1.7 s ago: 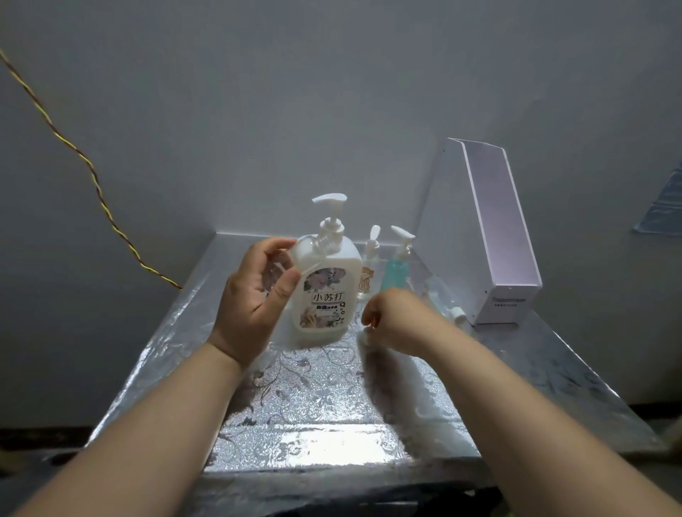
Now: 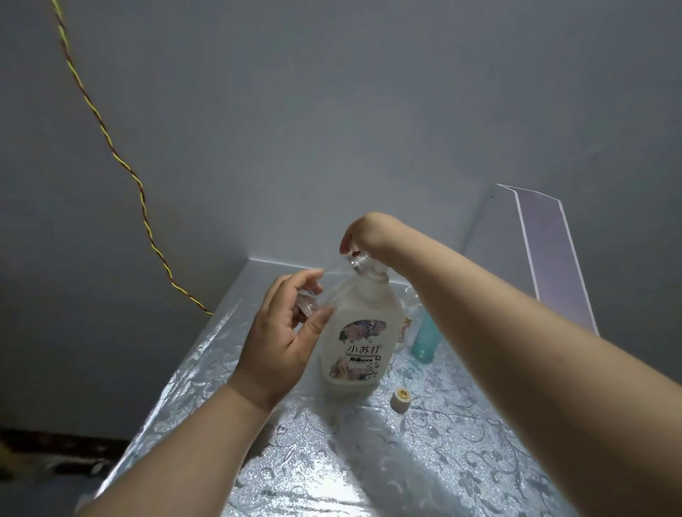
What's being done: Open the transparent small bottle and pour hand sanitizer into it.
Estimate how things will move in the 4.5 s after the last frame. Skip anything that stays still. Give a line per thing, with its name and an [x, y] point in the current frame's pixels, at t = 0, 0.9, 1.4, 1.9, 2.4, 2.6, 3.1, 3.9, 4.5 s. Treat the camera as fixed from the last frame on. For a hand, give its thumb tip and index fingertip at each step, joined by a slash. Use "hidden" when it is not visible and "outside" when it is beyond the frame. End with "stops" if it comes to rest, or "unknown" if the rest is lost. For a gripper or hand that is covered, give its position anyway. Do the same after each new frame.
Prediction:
left hand: [329, 306]/[320, 272] [333, 303]/[321, 268] [343, 307]/[331, 279] [336, 304]/[342, 276] [340, 296]/[342, 270] [340, 296]/[338, 271] [341, 298]/[330, 272] [343, 296]/[332, 272] [345, 298]/[338, 272]

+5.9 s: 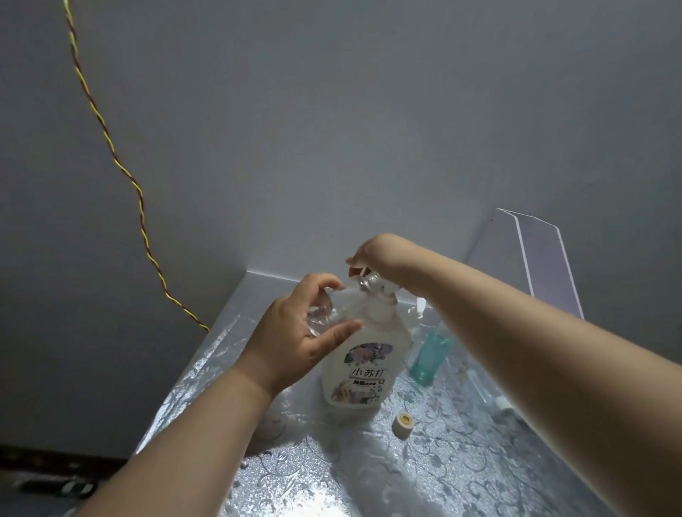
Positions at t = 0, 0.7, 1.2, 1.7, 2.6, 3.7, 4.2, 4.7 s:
left hand: [359, 324]/[341, 287] [361, 324]/[346, 293] [360, 326]/[347, 295] [363, 327]/[349, 301] [362, 326]/[339, 295] stops
right hand: [347, 258]/[351, 274] [347, 249]/[350, 267] [349, 270]/[354, 279] [352, 264]/[347, 276] [358, 260]/[352, 269] [349, 273]/[357, 279] [347, 259]/[351, 271] [353, 254]/[351, 265]

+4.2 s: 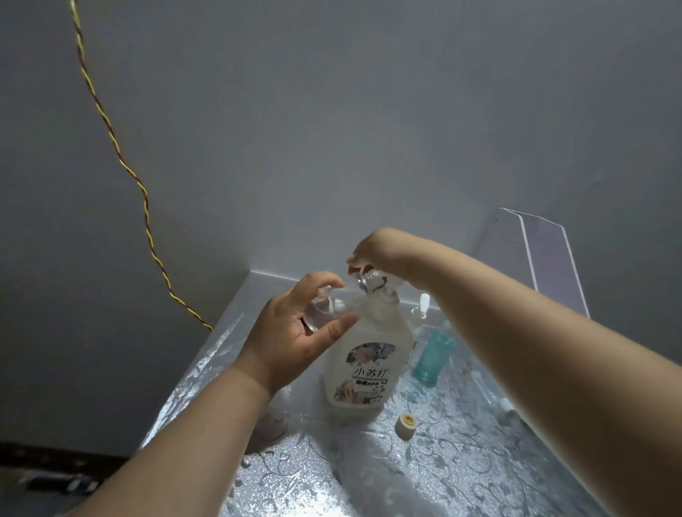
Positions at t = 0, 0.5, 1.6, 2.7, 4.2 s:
right hand: [349, 259]/[354, 271] [356, 253]/[354, 264] [357, 268]/[350, 274] stops

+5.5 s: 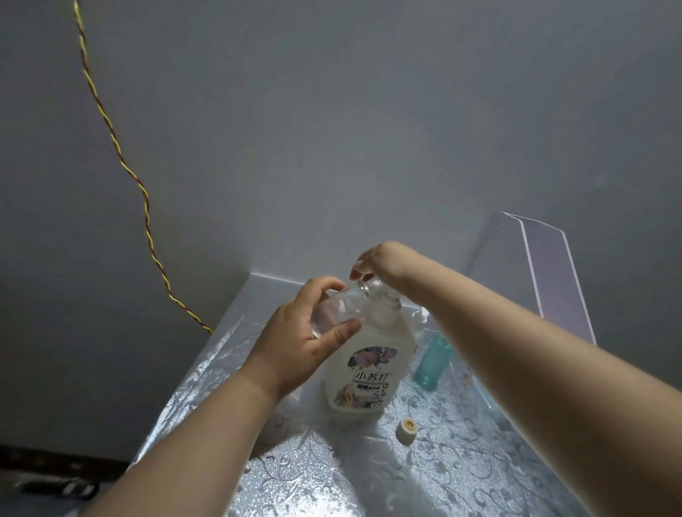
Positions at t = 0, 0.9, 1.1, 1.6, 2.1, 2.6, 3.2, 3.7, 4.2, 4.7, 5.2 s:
left hand: [361, 324]/[348, 289] [364, 321]/[345, 292] [365, 318]/[344, 294] [364, 319]/[341, 297] [364, 321]/[339, 296] [355, 327]/[328, 293] [357, 324]/[343, 302] [358, 321]/[343, 304] [356, 319]/[346, 295] stops
right hand: [365, 269]/[357, 274] [356, 249]/[360, 259] [359, 269]/[347, 273] [359, 260]/[358, 262] [359, 257]/[358, 263] [362, 270]/[355, 276] [354, 274]/[352, 271] [364, 264]/[363, 269] [352, 249]/[360, 255] [347, 243]/[361, 258] [351, 254]/[359, 271]

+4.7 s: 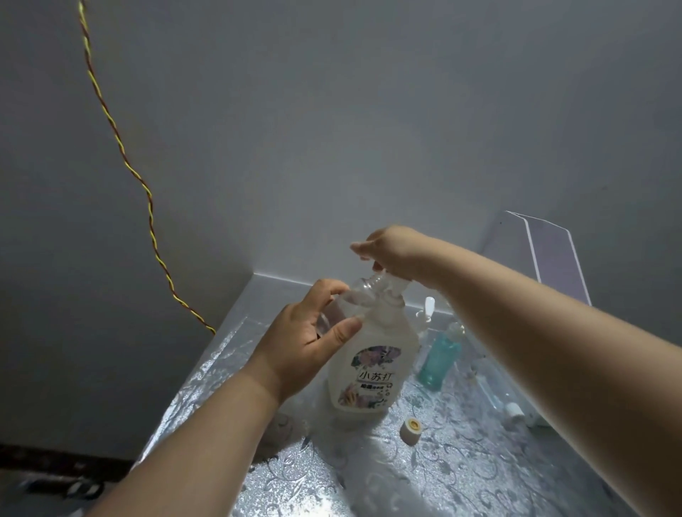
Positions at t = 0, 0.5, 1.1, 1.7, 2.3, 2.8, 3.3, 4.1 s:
left hand: [359, 317]/[352, 299] [362, 318]/[350, 296] [361, 327]/[349, 293] [365, 331]/[345, 301] [363, 321]/[344, 302] [366, 317]/[350, 304] stops
right hand: [350, 242]/[364, 258] [354, 253]/[362, 271] [361, 258]/[362, 276] [367, 260]/[366, 274] [361, 261]/[361, 273] [358, 262]/[359, 275] [355, 248]/[364, 267] [359, 264]/[360, 273]

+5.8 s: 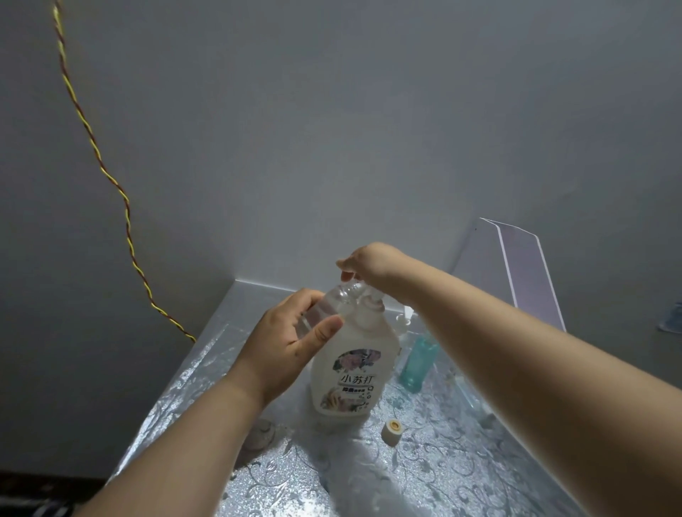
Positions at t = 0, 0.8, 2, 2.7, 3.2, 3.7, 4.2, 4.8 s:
small transparent bottle: [329, 306] [330, 303] [321, 313] [319, 308] [317, 305] [317, 304] [320, 306] [407, 355]
small white bottle cap: [392, 432] [392, 432] [397, 407] [341, 277] [338, 280] [337, 281] [336, 278] [424, 318]
left hand: [341, 315]/[334, 314] [338, 313]/[333, 317] [335, 317]/[324, 330] [333, 307]/[328, 314] [333, 308]/[330, 312] [332, 307]/[329, 314] [335, 308]/[330, 314] [340, 319]/[338, 298]
right hand: [344, 263]/[346, 277] [350, 217]/[343, 256] [388, 412]/[379, 399] [343, 282]/[326, 258] [326, 268]/[354, 276] [320, 269]/[351, 276] [314, 262]/[346, 275] [399, 303]/[435, 322]

